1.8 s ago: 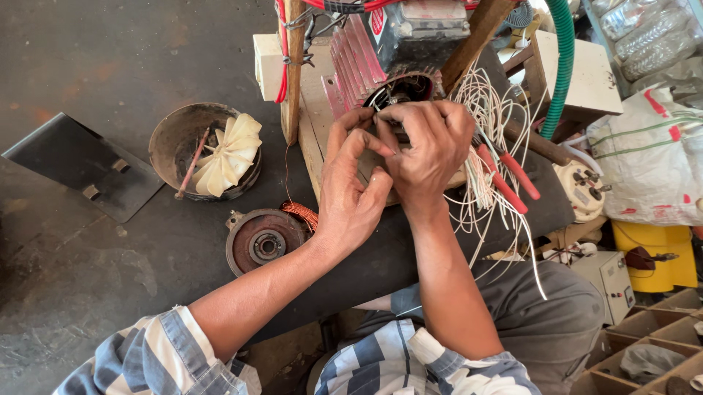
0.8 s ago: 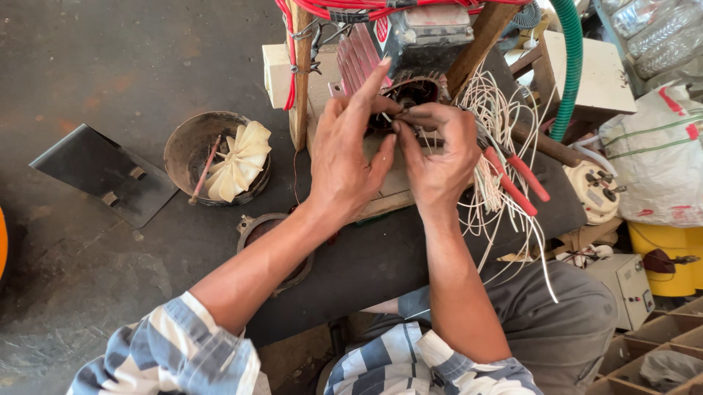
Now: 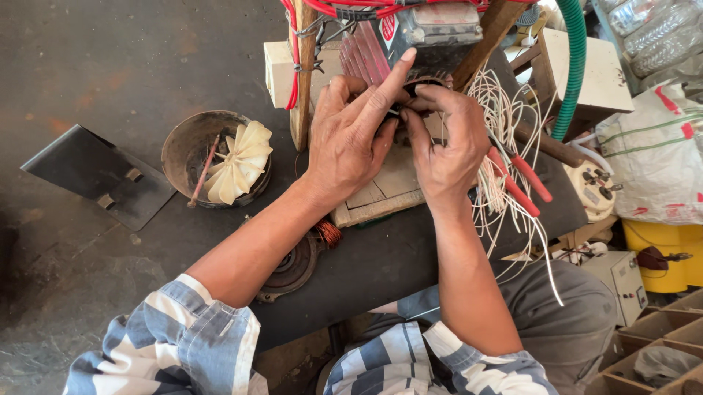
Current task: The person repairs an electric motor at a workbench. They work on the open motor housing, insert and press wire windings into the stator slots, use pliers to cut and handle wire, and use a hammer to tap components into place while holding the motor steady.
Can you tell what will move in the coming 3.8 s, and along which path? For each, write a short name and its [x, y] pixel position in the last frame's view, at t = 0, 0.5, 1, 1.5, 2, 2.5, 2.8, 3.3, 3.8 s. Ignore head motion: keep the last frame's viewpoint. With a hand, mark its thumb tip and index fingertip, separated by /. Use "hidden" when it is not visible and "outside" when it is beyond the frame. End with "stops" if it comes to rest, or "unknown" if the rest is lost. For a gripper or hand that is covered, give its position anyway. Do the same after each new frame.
black and white motor lead wires: [395, 111] [402, 113] [404, 118] [406, 112] [407, 115] [409, 112] stops
left hand: [390, 120]/[401, 61] [391, 118]/[410, 65] [396, 118]/[413, 67] [391, 119]/[413, 68] [394, 114]/[416, 67] [396, 110]/[419, 64] stops
right hand: [409, 112]/[424, 90] [408, 106]/[430, 79] [416, 119]/[430, 90] [415, 121]/[426, 97] [413, 111]/[431, 81] [417, 102]/[437, 69] [418, 99]/[437, 71] [428, 112]/[431, 110] [421, 107]/[421, 102]

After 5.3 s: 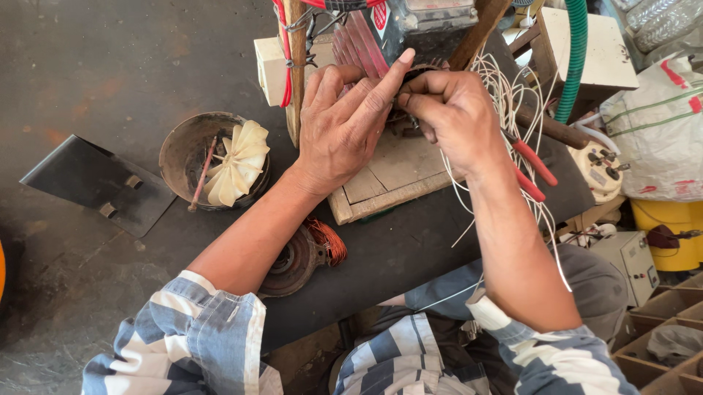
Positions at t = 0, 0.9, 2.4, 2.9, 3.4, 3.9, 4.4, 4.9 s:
right hand: [404, 97]/[397, 101] [414, 109]/[419, 96] [411, 104]/[419, 99] [404, 95]/[408, 95] [427, 101]/[425, 99] [408, 105]/[416, 99] [423, 95]/[419, 95] [413, 104]/[414, 100]

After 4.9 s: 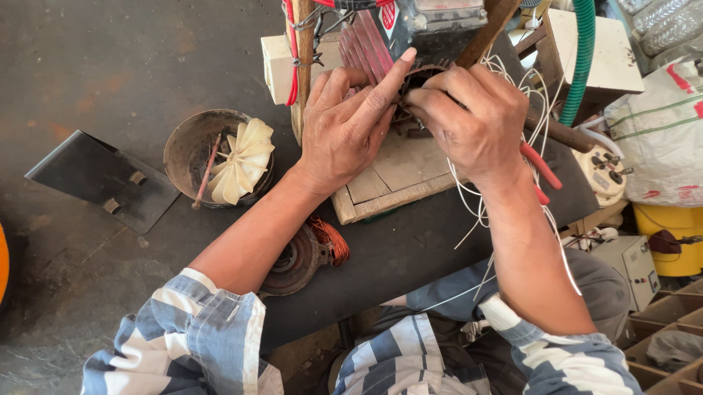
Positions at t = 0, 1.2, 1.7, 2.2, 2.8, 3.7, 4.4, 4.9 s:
black and white motor lead wires: [402, 100] [400, 100] [400, 101] [401, 106] [398, 97] [390, 95] [396, 94] [388, 94]
left hand: [389, 104]/[406, 54] [393, 105]/[404, 51] [393, 107]/[405, 52] [387, 99]/[411, 55] [392, 98]/[407, 45] [374, 100]/[386, 43] [371, 107]/[389, 48] [372, 107]/[389, 50]
right hand: [416, 102]/[417, 99] [415, 105]/[420, 98] [408, 99]/[415, 92] [412, 100]/[417, 97] [399, 113]/[409, 100] [391, 107]/[403, 104] [414, 102]/[415, 94] [409, 94]/[400, 93]

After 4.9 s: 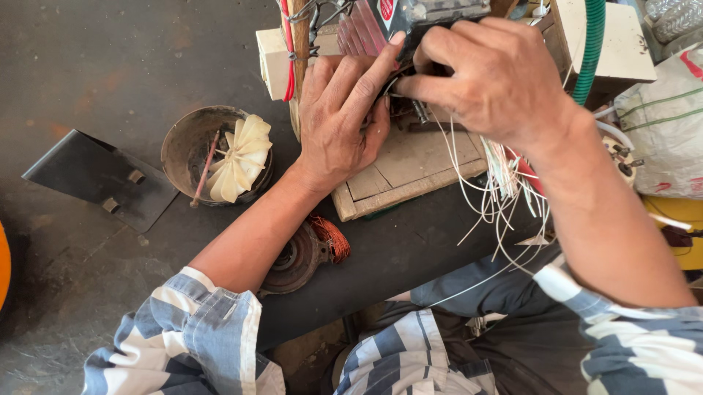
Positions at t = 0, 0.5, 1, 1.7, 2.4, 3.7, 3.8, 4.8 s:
left hand: [375, 99]/[392, 39] [375, 100]/[391, 42] [377, 100]/[392, 42] [377, 100]/[396, 40] [382, 107]/[378, 30] stops
right hand: [413, 85]/[404, 84] [413, 80]/[410, 84] [416, 86]/[409, 87] [418, 92]/[418, 75] [416, 86]/[408, 86] [411, 110]/[420, 88] [410, 110]/[419, 87] [415, 89]/[422, 84]

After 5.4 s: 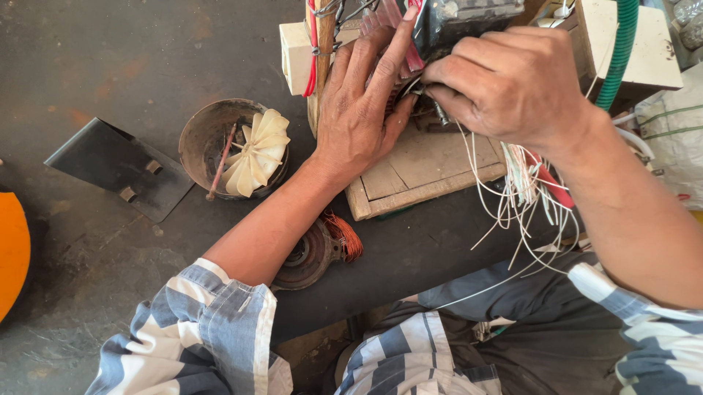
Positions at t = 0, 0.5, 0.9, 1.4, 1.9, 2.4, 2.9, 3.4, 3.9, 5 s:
black and white motor lead wires: [413, 86] [414, 85] [411, 85] [412, 85] [415, 85] [413, 84] [416, 84] [419, 84] [423, 83] [393, 85]
left hand: [403, 101]/[400, 24] [402, 97]/[400, 22] [391, 101]/[394, 21] [386, 99]/[396, 23] [392, 96]/[399, 24] [390, 97]/[399, 27] [385, 100]/[399, 27] [407, 95]/[422, 35] [408, 105]/[414, 88] [389, 101]/[375, 65]
right hand: [431, 90]/[441, 77] [437, 85]/[445, 87] [420, 102]/[431, 96] [418, 103]/[431, 101] [422, 98]/[436, 96] [415, 96]/[429, 93] [418, 101]/[433, 99] [423, 97]/[433, 97] [420, 95]/[432, 96] [428, 73]/[416, 61]

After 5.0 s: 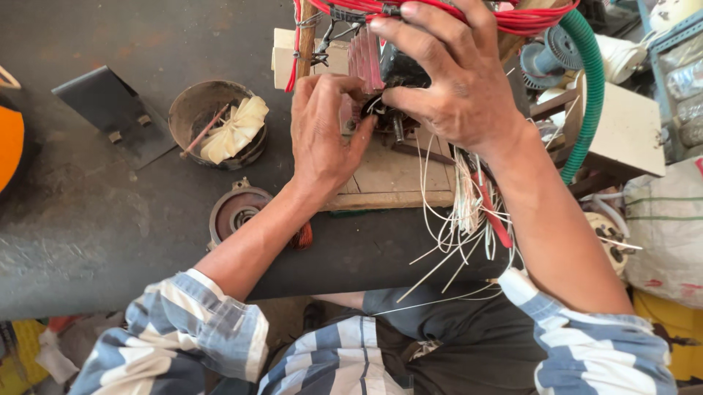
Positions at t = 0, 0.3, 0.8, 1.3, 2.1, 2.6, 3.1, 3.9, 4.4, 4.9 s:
black and white motor lead wires: [373, 105] [374, 105] [379, 107] [388, 107] [391, 106] [390, 105] [391, 104] [395, 103] [390, 105] [388, 107]
left hand: [369, 119]/[359, 85] [377, 119]/[368, 85] [383, 126]/[377, 56] [389, 123]/[391, 51] [387, 119]/[386, 52] [386, 118]/[384, 50] [384, 118]/[385, 50] [389, 116]/[389, 43] [386, 118]/[382, 36] [383, 120]/[386, 35]
right hand: [406, 102]/[397, 90] [409, 102]/[405, 89] [410, 115]/[414, 103] [420, 122]/[421, 111] [424, 126]/[415, 115] [423, 118]/[417, 111] [422, 117]/[415, 109] [417, 110]/[422, 107] [418, 119]/[416, 103] [416, 120]/[411, 106]

